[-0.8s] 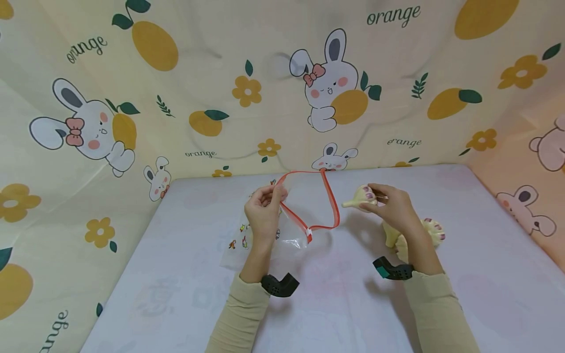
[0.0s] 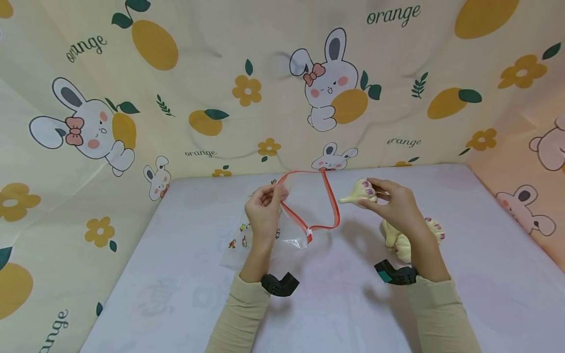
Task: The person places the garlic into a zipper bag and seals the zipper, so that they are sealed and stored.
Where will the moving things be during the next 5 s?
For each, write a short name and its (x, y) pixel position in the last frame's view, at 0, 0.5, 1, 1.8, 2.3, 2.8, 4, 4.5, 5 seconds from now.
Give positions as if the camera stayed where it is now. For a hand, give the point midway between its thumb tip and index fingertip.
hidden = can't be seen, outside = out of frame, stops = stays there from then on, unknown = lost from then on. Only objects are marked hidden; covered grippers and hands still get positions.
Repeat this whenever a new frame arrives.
garlic bulb: (362, 193) (357, 194) (347, 199) (335, 204) (328, 209) (323, 213) (290, 229) stops
right hand: (368, 191) (363, 193) (353, 197) (341, 203) (334, 208) (330, 211) (348, 215) (366, 219) (383, 223)

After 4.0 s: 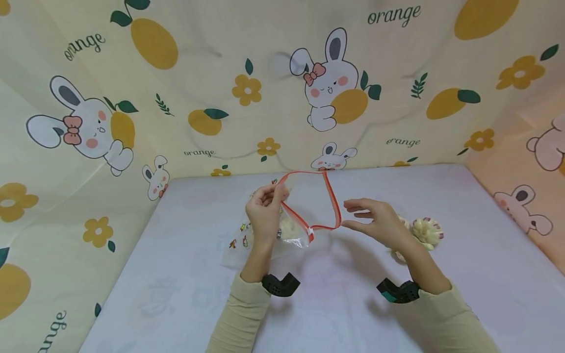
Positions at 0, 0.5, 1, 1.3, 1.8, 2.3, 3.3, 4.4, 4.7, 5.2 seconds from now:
right hand: (349, 215) (366, 219) (383, 222) (397, 227) (410, 233) (412, 241) (411, 251) (410, 248) (411, 248) (407, 242)

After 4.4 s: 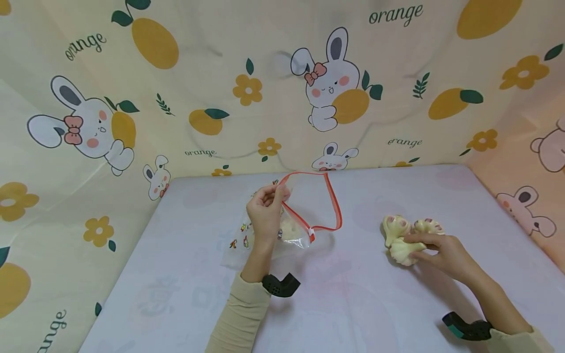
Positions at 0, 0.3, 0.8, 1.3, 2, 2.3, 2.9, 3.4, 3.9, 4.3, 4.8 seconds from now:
garlic bulb: (403, 251) (402, 252) (398, 247) (394, 242) (388, 235) (385, 232) (378, 226) (376, 223) (369, 218) (364, 215) (359, 210)
right hand: (412, 249) (412, 249) (408, 244) (405, 241) (398, 233) (396, 229) (389, 222) (387, 219) (381, 214) (377, 211) (372, 207)

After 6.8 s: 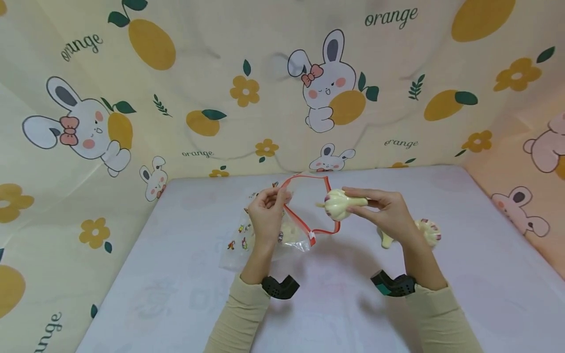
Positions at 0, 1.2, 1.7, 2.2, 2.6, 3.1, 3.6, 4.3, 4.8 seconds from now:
garlic bulb: (337, 204) (324, 210) (321, 210) (321, 210) (318, 214) (305, 212) (305, 223) stops
right hand: (353, 202) (337, 207) (335, 206) (337, 205) (331, 205) (325, 209) (332, 209) (336, 214) (349, 213)

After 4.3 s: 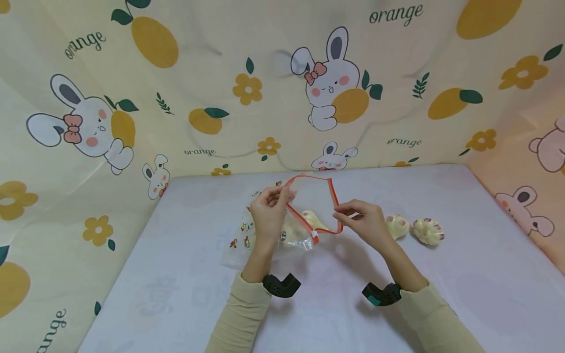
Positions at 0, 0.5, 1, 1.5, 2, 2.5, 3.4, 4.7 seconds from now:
garlic bulb: (396, 227) (396, 227) (396, 227) (396, 227) (396, 227) (396, 227) (397, 228) (379, 226)
right hand: (339, 213) (352, 212) (368, 206) (374, 207) (382, 208) (388, 209) (393, 215) (377, 218)

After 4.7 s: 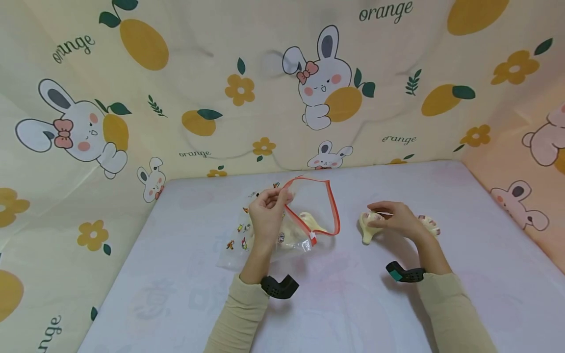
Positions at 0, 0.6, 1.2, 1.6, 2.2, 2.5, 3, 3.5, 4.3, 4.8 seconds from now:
garlic bulb: (371, 225) (371, 224) (371, 220) (368, 212) (362, 200) (358, 197) (354, 194) (343, 198) (334, 195) (326, 198)
right hand: (372, 216) (374, 220) (376, 218) (375, 210) (369, 199) (368, 196) (363, 194) (353, 198) (345, 196) (337, 199)

